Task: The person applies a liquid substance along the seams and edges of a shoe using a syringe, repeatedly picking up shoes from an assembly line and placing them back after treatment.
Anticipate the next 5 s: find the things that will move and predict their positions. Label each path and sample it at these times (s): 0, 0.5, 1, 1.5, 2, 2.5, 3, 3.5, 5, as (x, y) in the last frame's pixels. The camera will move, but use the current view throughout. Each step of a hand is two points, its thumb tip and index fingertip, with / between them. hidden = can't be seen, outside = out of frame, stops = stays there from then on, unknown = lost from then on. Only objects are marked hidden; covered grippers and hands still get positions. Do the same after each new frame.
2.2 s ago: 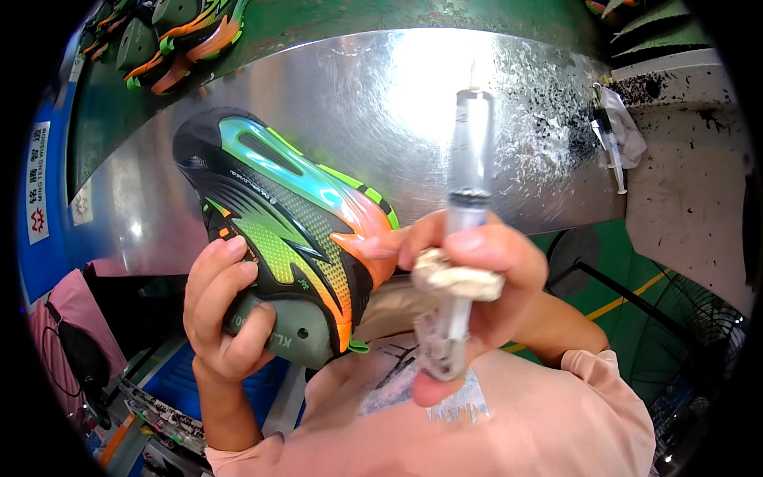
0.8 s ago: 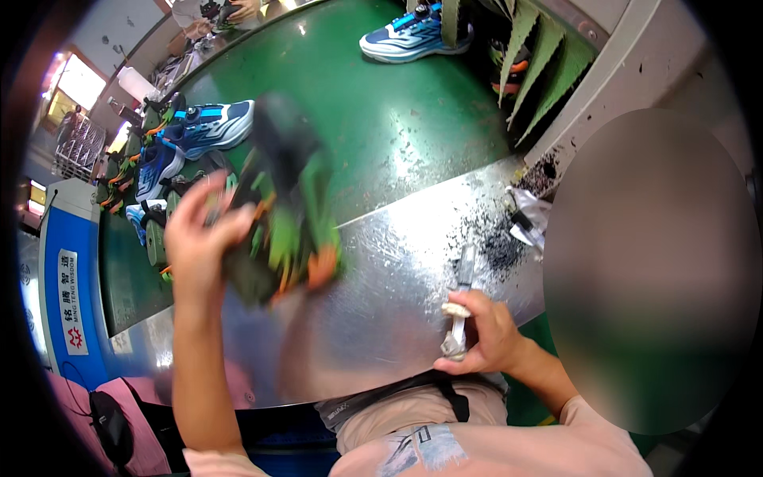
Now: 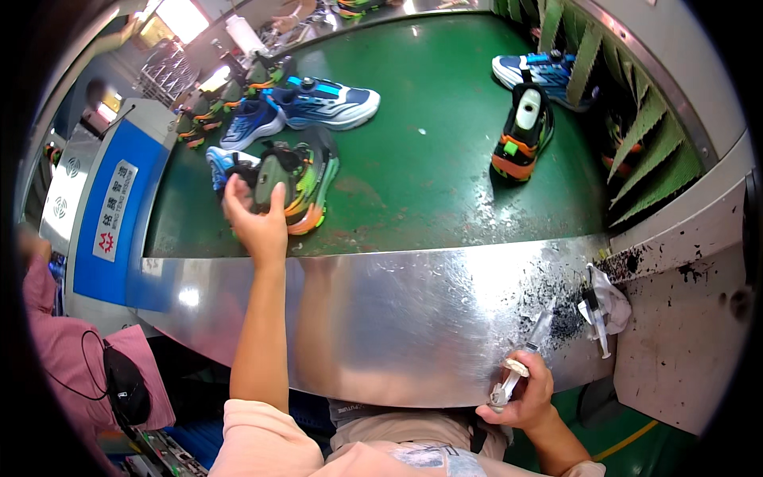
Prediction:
black, green and orange sneaker: (296, 185) (333, 240) (361, 262) (381, 239) (364, 255) (301, 289) (294, 306) (293, 377) (338, 402)
clear syringe with padded grips: (521, 358) (533, 317) (455, 283) (489, 268) (502, 306) (452, 322) (447, 357) (484, 347) (398, 413)
left hand: (280, 184)/(245, 169) (328, 251)/(301, 220) (426, 307)/(363, 254) (436, 266)/(376, 235) (423, 287)/(361, 248) (313, 325)/(268, 279) (273, 313)/(299, 264) (287, 400)/(282, 394) (361, 461)/(359, 466)
right hand: (469, 411)/(517, 354) (493, 350)/(536, 301) (437, 309)/(464, 240) (457, 282)/(484, 231) (475, 317)/(508, 267) (420, 349)/(459, 299) (411, 395)/(444, 339) (457, 383)/(481, 324) (575, 459)/(387, 397)

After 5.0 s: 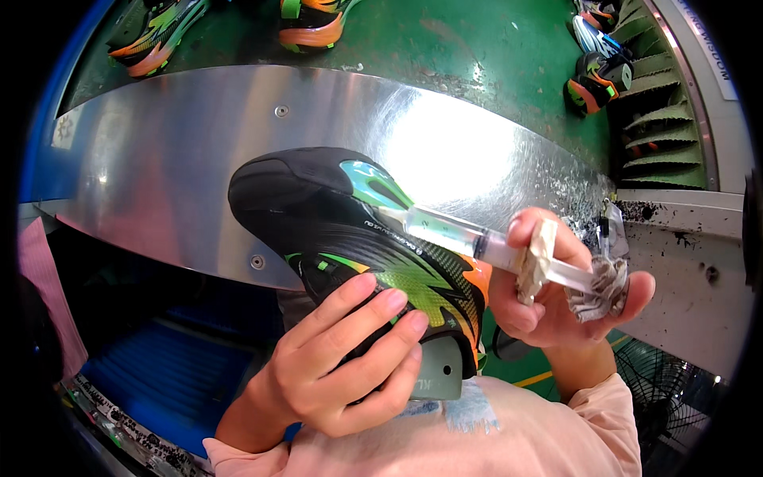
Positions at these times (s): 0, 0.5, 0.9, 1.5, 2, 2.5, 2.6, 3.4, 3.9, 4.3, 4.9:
black, green and orange sneaker: (364, 256) (328, 266) (325, 261) (364, 269) (372, 257) (396, 245) (409, 241) (334, 279) (403, 289) (285, 235) (152, 197)
clear syringe with padded grips: (507, 253) (521, 308) (530, 321) (558, 328) (556, 306) (580, 280) (590, 279) (550, 337) (570, 304) (509, 292) (431, 235)
left hand: (393, 348)/(406, 354) (332, 354)/(338, 363) (326, 345)/(331, 356) (384, 370)/(386, 376) (402, 380)/(404, 376) (426, 362)/(440, 367) (435, 358)/(449, 360) (345, 367)/(349, 365) (370, 339)/(390, 254) (253, 193)/(264, 71) (101, 153)/(107, 75)
right hand: (686, 279)/(496, 231) (656, 326)/(528, 295) (682, 337)/(513, 309) (734, 322)/(555, 299) unknown

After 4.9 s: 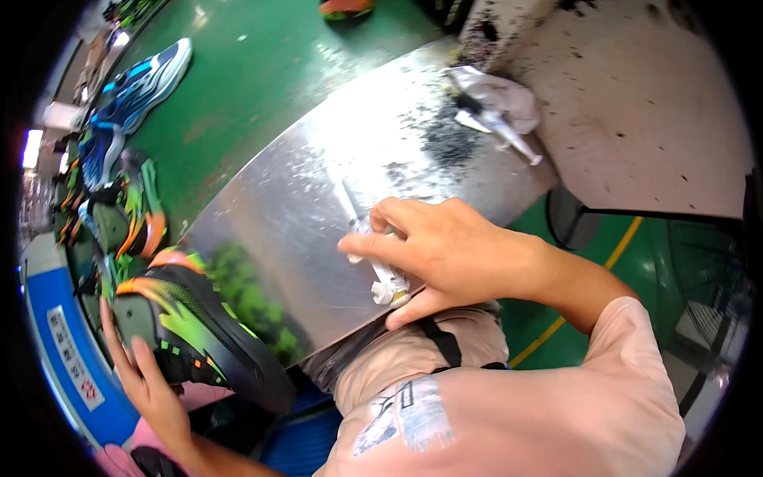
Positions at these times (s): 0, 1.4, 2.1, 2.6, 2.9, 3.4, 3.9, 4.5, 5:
black, green and orange sneaker: (197, 334) (300, 356) (291, 347) (286, 343) (288, 346) (276, 363) (260, 361) (210, 360) (207, 352)
clear syringe with padded grips: (367, 244) (410, 208) stops
syringe with black liquid: (495, 125) (559, 174) (220, 329) (202, 341) (235, 350) (251, 377) (301, 399) (239, 383) (238, 373)
left hand: (151, 334)/(125, 295) (303, 393)/(306, 387) (299, 402)/(300, 398) (289, 404)/(289, 402) (294, 409)/(292, 407) (278, 416)/(276, 414) (253, 409)/(239, 398) (205, 392)/(154, 350) (194, 390)/(150, 356)
right hand: (397, 312)/(358, 244) (594, 184)/(578, 145) (164, 200)/(220, 313) (104, 334)/(226, 338) (120, 379)/(241, 349) (140, 445)/(290, 372) unknown

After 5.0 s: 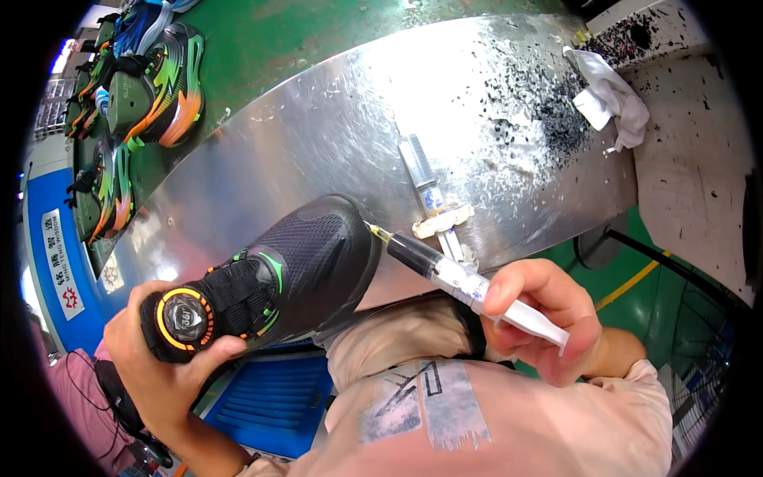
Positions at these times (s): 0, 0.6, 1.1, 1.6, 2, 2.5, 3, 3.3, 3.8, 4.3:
black, green and orange sneaker: (268, 280) (305, 281) (302, 261) (295, 276) (256, 271) outside outside stops
black, green and orange sneaker: (157, 89) (157, 89) (157, 89) (157, 89) (157, 89) (157, 89) (190, 95) (202, 172) (216, 174) (300, 293)
syringe with black liquid: (467, 285) (470, 283) (427, 311) (397, 365) (569, 193) (522, 177) (531, 172) (526, 156) (553, 124) (573, 111)
left hand: (245, 341)/(172, 290) (299, 366)/(205, 350) (282, 323)/(215, 320) (256, 316)/(213, 310) (207, 279)/(202, 269) outside (184, 103)/(181, 103) (168, 215)/(162, 185) (226, 202)/(178, 179) (295, 329)/(288, 325)
right hand: (611, 330)/(461, 281) (589, 376)/(454, 282) (446, 438)/(419, 328) (402, 466)/(385, 397) (524, 338)/(538, 229) (486, 235)/(509, 185) (498, 245)/(515, 189) (503, 218)/(512, 164) (567, 153)/(547, 118) unknown

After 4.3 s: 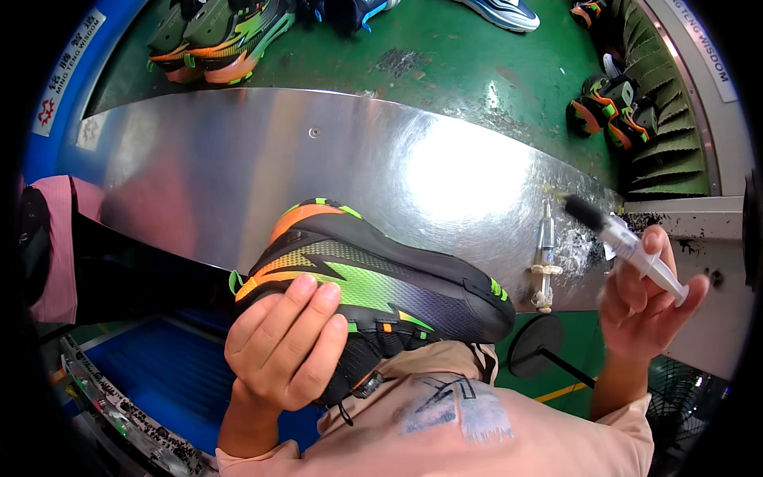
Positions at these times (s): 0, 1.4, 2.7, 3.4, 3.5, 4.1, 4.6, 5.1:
black, green and orange sneaker: (370, 292) (380, 297) (327, 267) (294, 243) (298, 244) (350, 250) (386, 245) (284, 207)
syringe with black liquid: (626, 247) (514, 288) (547, 317) (535, 291) (534, 288) (508, 316) (460, 344) (599, 261)
left hand: (335, 326)/(339, 320) (369, 364)/(377, 353) (265, 283)/(252, 199) (273, 314)/(210, 202) (280, 313)/(214, 209) (340, 318)/(269, 238) (365, 276)/(322, 230) (226, 183)/(211, 134)
right hand: (699, 269)/(636, 242) (694, 278)/(539, 297) (647, 344)/(533, 330) (590, 343)/(492, 307) (588, 344)/(490, 305) (503, 405)/(475, 322) (417, 442)/(437, 361) (552, 317)/(574, 267)

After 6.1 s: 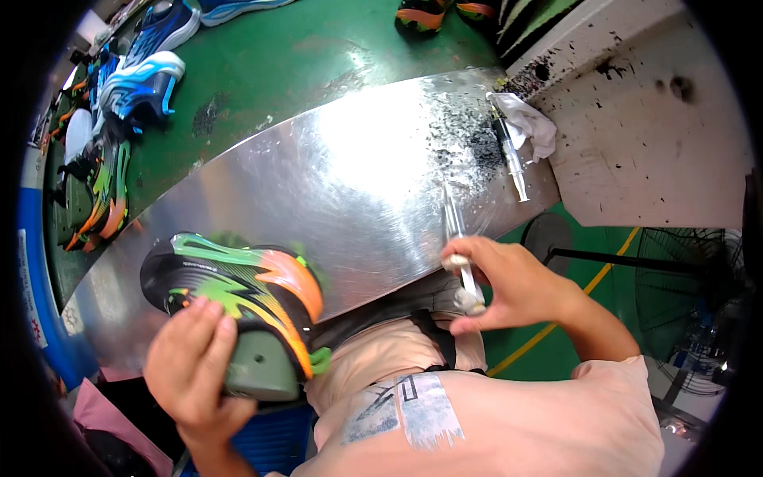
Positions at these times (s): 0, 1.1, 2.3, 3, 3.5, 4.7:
black, green and orange sneaker: (244, 304) (253, 303) (257, 330) (253, 316) (239, 315) (242, 295)
clear syringe with padded grips: (458, 253) (189, 298) (318, 367) (211, 355) (184, 359) (138, 378)
left hand: (237, 369)/(226, 320) (325, 377)/(329, 353) (291, 397)/(294, 387) (306, 394)/(310, 378) (303, 406)/(307, 390) (316, 373)/(320, 358)
right hand: (458, 323)/(448, 251) (566, 117)/(247, 240) (650, 315)/(420, 317) unknown

